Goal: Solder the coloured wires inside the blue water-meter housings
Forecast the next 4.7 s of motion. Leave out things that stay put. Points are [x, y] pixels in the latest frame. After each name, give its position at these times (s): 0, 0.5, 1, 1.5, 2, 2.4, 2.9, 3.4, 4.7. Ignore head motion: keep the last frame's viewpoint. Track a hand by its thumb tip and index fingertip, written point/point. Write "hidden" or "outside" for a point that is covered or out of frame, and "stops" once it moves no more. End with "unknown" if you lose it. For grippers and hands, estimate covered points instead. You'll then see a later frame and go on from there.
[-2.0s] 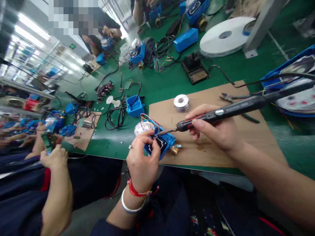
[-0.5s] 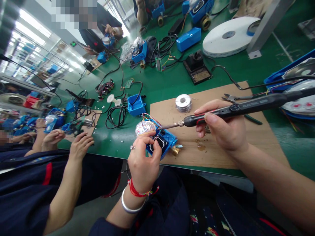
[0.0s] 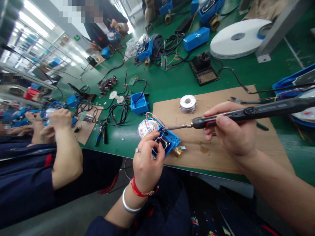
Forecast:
black soldering iron: [241, 115] [234, 116] [239, 114] [244, 112] [246, 112] [246, 112] [247, 114] [244, 113] [246, 111]
left hand: [160, 145]/[161, 148] [160, 148]/[162, 151] [154, 168]/[159, 161] [153, 144]/[156, 137] [158, 141]/[159, 142] [164, 142]/[165, 143] stops
right hand: [214, 117]/[206, 115] [211, 117]/[205, 115] [213, 116]/[206, 114] [219, 114]/[210, 113] [220, 114]/[210, 112] [218, 114]/[210, 113] [213, 117]/[205, 117] [209, 118]/[204, 118] [213, 114]/[206, 116]

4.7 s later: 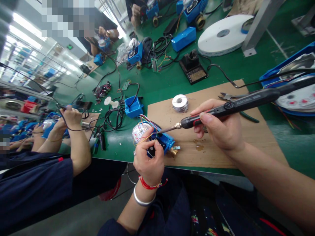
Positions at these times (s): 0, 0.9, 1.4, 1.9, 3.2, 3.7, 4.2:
black soldering iron: [228, 108] [248, 82] [213, 42] [200, 50] stops
blue water meter with white dial: [154, 139] [151, 141] [145, 147] [146, 152] [106, 116] [111, 115] [111, 115]
blue cover with black cable and circuit board: [184, 39] [184, 39] [184, 39] [184, 39] [184, 39] [184, 39] [170, 55]
left hand: [157, 142]/[156, 143] [155, 155]/[157, 145] [142, 175]/[150, 171] [147, 175]/[147, 169] [115, 118]/[115, 106] [156, 62]/[152, 57] [149, 82]/[150, 84]
right hand: [197, 114]/[192, 116] [235, 75]/[226, 79] [194, 47]/[197, 48] [191, 61]/[191, 61] [164, 157]/[158, 160] [159, 158]/[157, 159] [160, 159]/[157, 159]

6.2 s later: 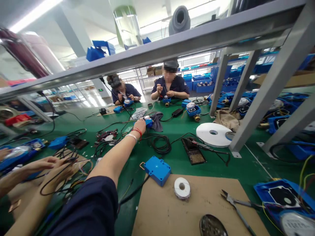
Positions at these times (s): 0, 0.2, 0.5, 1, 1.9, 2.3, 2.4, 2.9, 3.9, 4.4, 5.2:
blue water meter with white dial: [147, 122] [141, 123] [120, 132] [49, 227] [135, 224] [141, 225] [145, 222] [150, 229] [151, 213] [153, 215] [153, 215]
blue cover with black cable and circuit board: [157, 170] [157, 170] [157, 170] [151, 197] [143, 179] stops
left hand: [149, 125]/[148, 121] [140, 130]/[138, 126] [107, 152]/[110, 143] outside outside outside outside outside outside outside/[155, 217] outside/[182, 227]

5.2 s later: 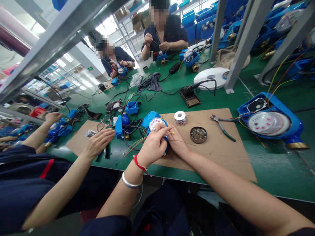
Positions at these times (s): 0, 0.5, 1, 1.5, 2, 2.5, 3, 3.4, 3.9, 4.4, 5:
blue water meter with white dial: [158, 132] [158, 134] [154, 135] [154, 135] [150, 136] [151, 136] stops
left hand: [163, 138]/[175, 129] [148, 134]/[152, 133] [145, 133]/[150, 133] [144, 133]/[150, 133] [140, 134]/[146, 134] [142, 133]/[148, 134] stops
right hand: [165, 130]/[163, 122] [167, 132]/[162, 125] [159, 136]/[152, 132] [159, 136]/[151, 129] [159, 136]/[150, 133] [154, 135]/[158, 138] [159, 127]/[163, 132] [161, 128]/[162, 132] [159, 138]/[157, 138] [160, 139]/[159, 139] [165, 142]/[160, 141]

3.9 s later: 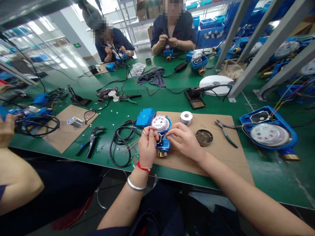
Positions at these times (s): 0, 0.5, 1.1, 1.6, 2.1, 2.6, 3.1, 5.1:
black soldering iron: [206, 88] [206, 88] [206, 88] [206, 88] [206, 88] [206, 88] [206, 88] [227, 116]
left hand: [153, 130]/[157, 131] [153, 130]/[157, 131] [153, 130]/[157, 131] [153, 129]/[157, 131] [153, 130]/[157, 130] [152, 127]/[158, 124] [160, 134]/[159, 133] [165, 138]/[164, 139]
right hand: [168, 137]/[166, 136] [170, 137]/[167, 138] [174, 141]/[168, 140] [175, 141]/[170, 141] [180, 136]/[174, 129] [179, 136]/[170, 127] [186, 129]/[177, 120] [207, 113]/[206, 113]

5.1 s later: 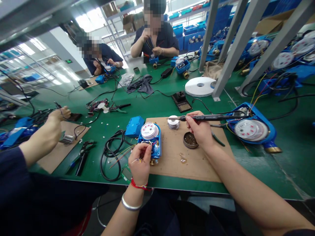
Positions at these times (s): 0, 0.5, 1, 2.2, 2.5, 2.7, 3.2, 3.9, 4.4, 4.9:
black soldering iron: [207, 117] [210, 120] [214, 124] [205, 128] [205, 128] [206, 128] [208, 126] [209, 125] [212, 123] [207, 124]
left hand: [150, 147]/[150, 147] [148, 148]/[147, 151] [150, 152]/[149, 156] [150, 152]/[149, 157] [150, 151]/[149, 156] [151, 151]/[149, 156] [150, 151]/[149, 156] [146, 152]/[148, 154] [133, 146]/[137, 146] [129, 144]/[135, 143]

